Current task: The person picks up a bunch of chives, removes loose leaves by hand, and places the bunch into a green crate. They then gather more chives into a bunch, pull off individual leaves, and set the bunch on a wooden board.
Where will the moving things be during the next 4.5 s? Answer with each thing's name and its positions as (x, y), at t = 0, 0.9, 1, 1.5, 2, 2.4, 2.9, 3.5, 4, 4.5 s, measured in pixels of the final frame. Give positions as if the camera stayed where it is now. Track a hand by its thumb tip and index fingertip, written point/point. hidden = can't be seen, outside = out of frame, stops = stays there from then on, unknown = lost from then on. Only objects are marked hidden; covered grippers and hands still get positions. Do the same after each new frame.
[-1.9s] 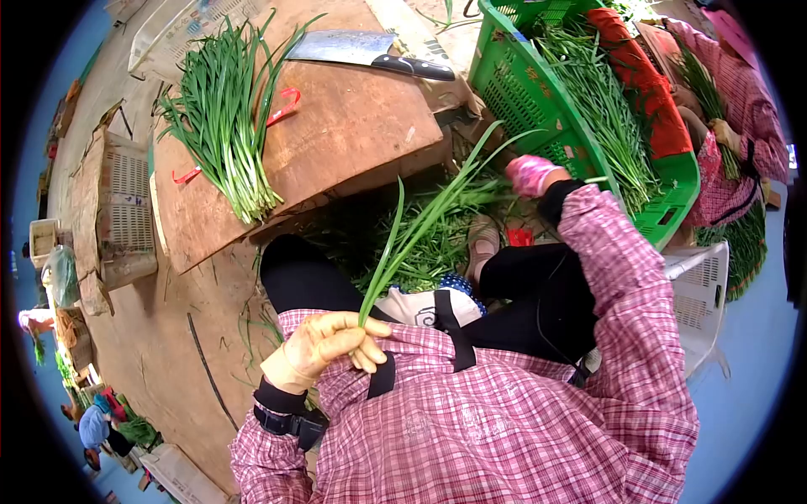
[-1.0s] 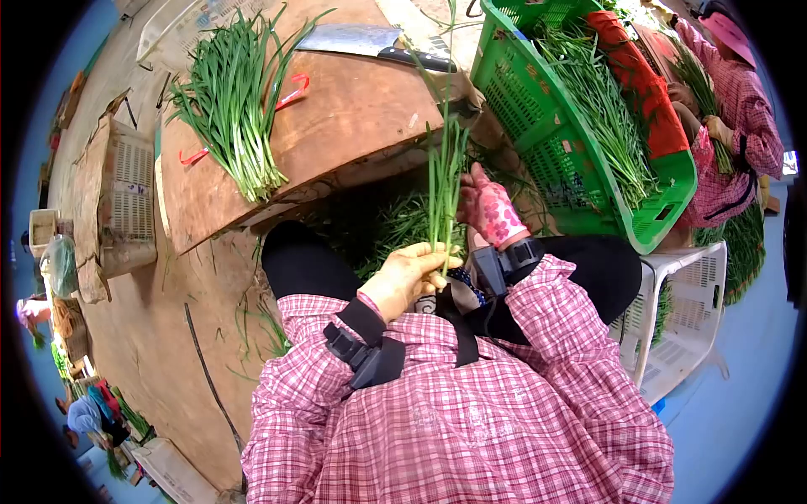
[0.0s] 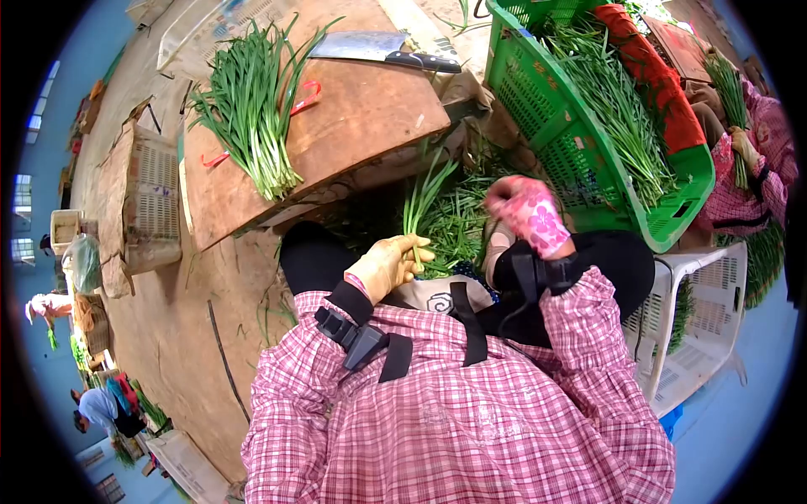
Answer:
few chive stalks: (420, 208) (499, 182) (517, 188) (388, 52) hidden hidden hidden hidden hidden hidden
left hand: (416, 236)/(426, 244) (462, 255)/(470, 269) (482, 242)/(488, 250) (423, 95)/(429, 44) (251, 124)/(258, 94) (265, 142)/(273, 107) (585, 156)/(603, 119) (582, 174)/(598, 139) (586, 175)/(599, 139) (580, 171)/(597, 139)
right hand: (486, 207)/(489, 205) (487, 232)/(474, 241) (500, 241)/(489, 252) (422, 181)/(416, 185) (263, 168)/(271, 171) (595, 121)/(574, 111) (626, 210)/(646, 178) (650, 195)/(652, 193) (627, 208)/(637, 206) (617, 218)/(631, 220)

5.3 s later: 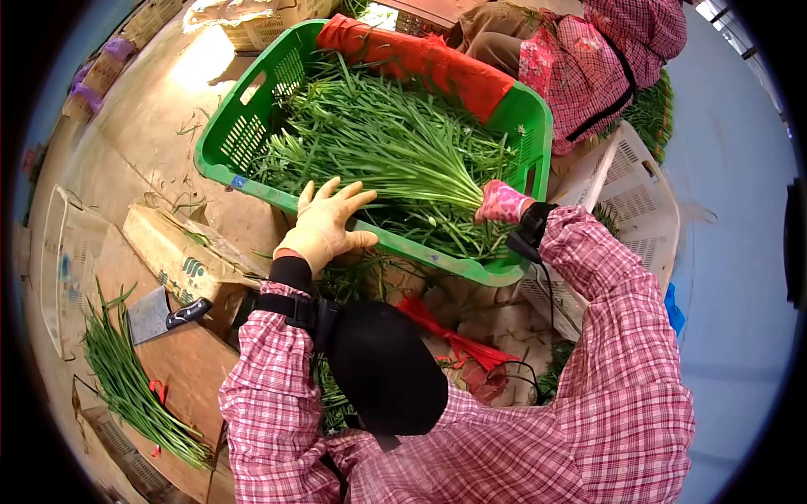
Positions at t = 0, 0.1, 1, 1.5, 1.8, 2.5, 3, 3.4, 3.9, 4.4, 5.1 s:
large bunch of chives: (410, 170) (406, 166) (399, 159) (422, 181) (412, 162) (430, 148) (368, 121) (367, 129) (437, 93) (493, 96) (546, 155)
left hand: (373, 242)/(370, 194) (377, 240)/(372, 190) (464, 197)/(483, 177) (465, 171)/(472, 155) (472, 185)/(479, 162) (465, 134)/(469, 115) (376, 65)/(375, 37) (415, 97)/(371, 53) (394, 65)/(384, 46) (407, 203)/(390, 181) (313, 143)/(310, 148)
right hand: (473, 219)/(486, 214) (475, 220)/(480, 206) (478, 210)/(482, 188) (476, 205)/(481, 189) (475, 191)/(476, 185) (456, 238)/(450, 216) (434, 122)/(453, 61) (360, 103)/(355, 74) (471, 25)/(467, 20) (590, 50)/(562, 31) (665, 146)/(645, 93)

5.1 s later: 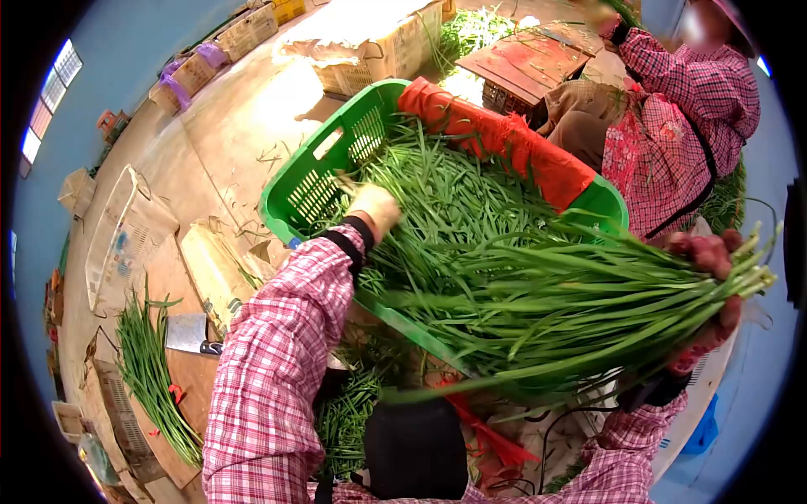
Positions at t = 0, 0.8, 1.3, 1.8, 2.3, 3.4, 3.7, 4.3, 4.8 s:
large bunch of chives: (605, 302) (609, 276) (275, 388) (256, 465) (251, 479) (265, 481) (247, 485) (251, 491) (255, 493)
left hand: (379, 218)/(376, 221) (352, 158)/(358, 70) outside/(199, 340) outside/(269, 476) outside/(221, 471) outside/(221, 476) outside/(220, 473) outside/(224, 483) outside/(224, 489)

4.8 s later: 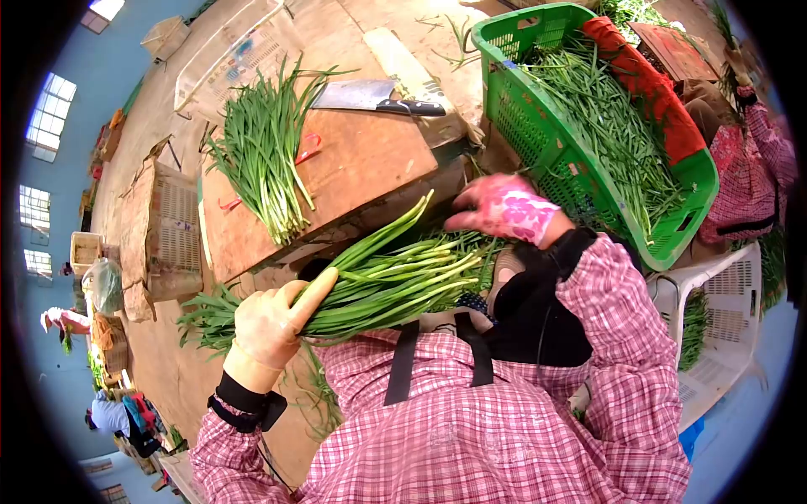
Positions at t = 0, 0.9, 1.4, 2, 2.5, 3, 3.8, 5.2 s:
large bunch of chives: (366, 287) (366, 258) (377, 254) (392, 248) (406, 252) (377, 253) (383, 257) (372, 255)
left hand: (299, 310)/(331, 271) (326, 306)/(322, 245) (347, 305)/(342, 250) (358, 296)/(359, 236) (370, 295)/(373, 235) (352, 313)/(359, 281) (365, 321)/(376, 294) (350, 322)/(364, 292)
right hand: (468, 220)/(480, 212) (496, 194)/(492, 189) (487, 194)/(489, 187) (455, 213)/(467, 199) (458, 217)/(459, 208) (503, 189)/(499, 185) (502, 195)/(498, 188) (489, 210)/(485, 212)

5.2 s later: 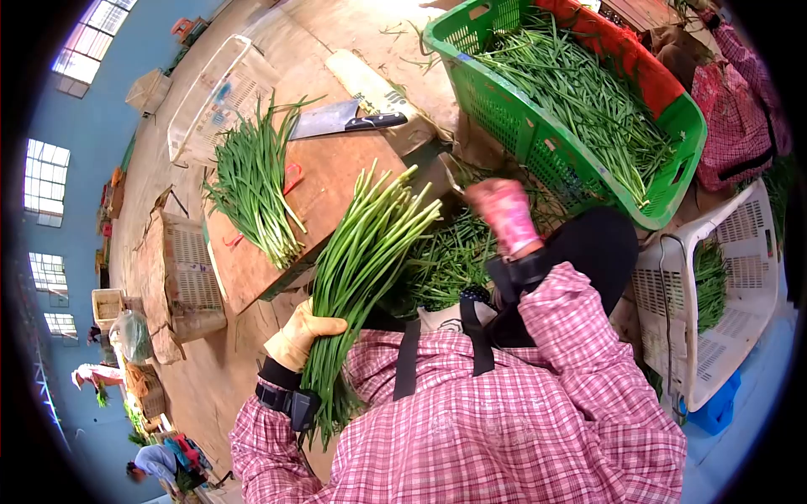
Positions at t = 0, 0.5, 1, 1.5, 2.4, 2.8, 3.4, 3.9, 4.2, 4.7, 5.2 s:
large bunch of chives: (356, 265) (369, 263) (374, 263) (382, 263) (382, 256) (388, 253) (384, 259) (395, 258) (389, 254) (384, 271) (379, 275)
left hand: (344, 327)/(355, 299) (360, 324)/(368, 302) (360, 323)/(369, 301) (372, 319)/(378, 297) (374, 315)/(378, 287) (376, 317)/(379, 289) (369, 324)/(375, 300) (377, 318)/(377, 293) (373, 318)/(376, 291) (354, 334)/(352, 288) (362, 325)/(361, 293)
right hand: (462, 203)/(459, 205) (421, 213)/(420, 214) (452, 187)/(446, 194) (431, 226)/(427, 230) (444, 218)/(440, 224) (442, 210)/(438, 215) (451, 215)/(451, 222) (446, 222)/(446, 236) (445, 219)/(445, 221) (454, 207)/(454, 199) (423, 246)/(432, 236)

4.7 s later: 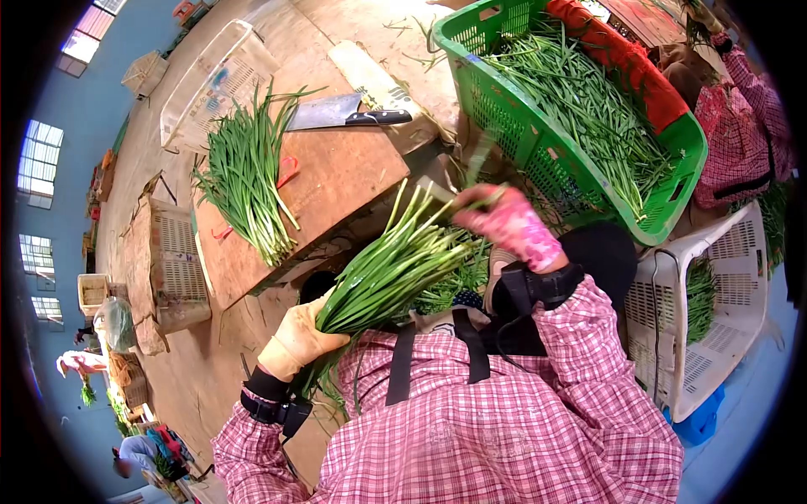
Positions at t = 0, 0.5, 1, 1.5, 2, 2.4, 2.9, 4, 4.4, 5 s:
large bunch of chives: (382, 275) (377, 278) (377, 274) (374, 280) (383, 275) (375, 271) (369, 270) (376, 256) (379, 262) (378, 266)
left hand: (349, 339)/(348, 290) (358, 330)/(358, 297) (349, 328)/(344, 275) (349, 332)/(344, 280) (352, 331)/(348, 279) (348, 329)/(345, 283) (340, 333)/(345, 305) (353, 329)/(360, 299) (361, 327)/(367, 300) (363, 328)/(367, 301)
right hand: (459, 214)/(459, 204) (423, 251)/(432, 240) (486, 207)/(482, 199) (478, 214)/(483, 212) (465, 201)/(466, 195) (471, 210)/(473, 207) (458, 233)/(452, 224) (456, 212)/(451, 210) (441, 223)/(437, 233) (430, 245)/(428, 232)

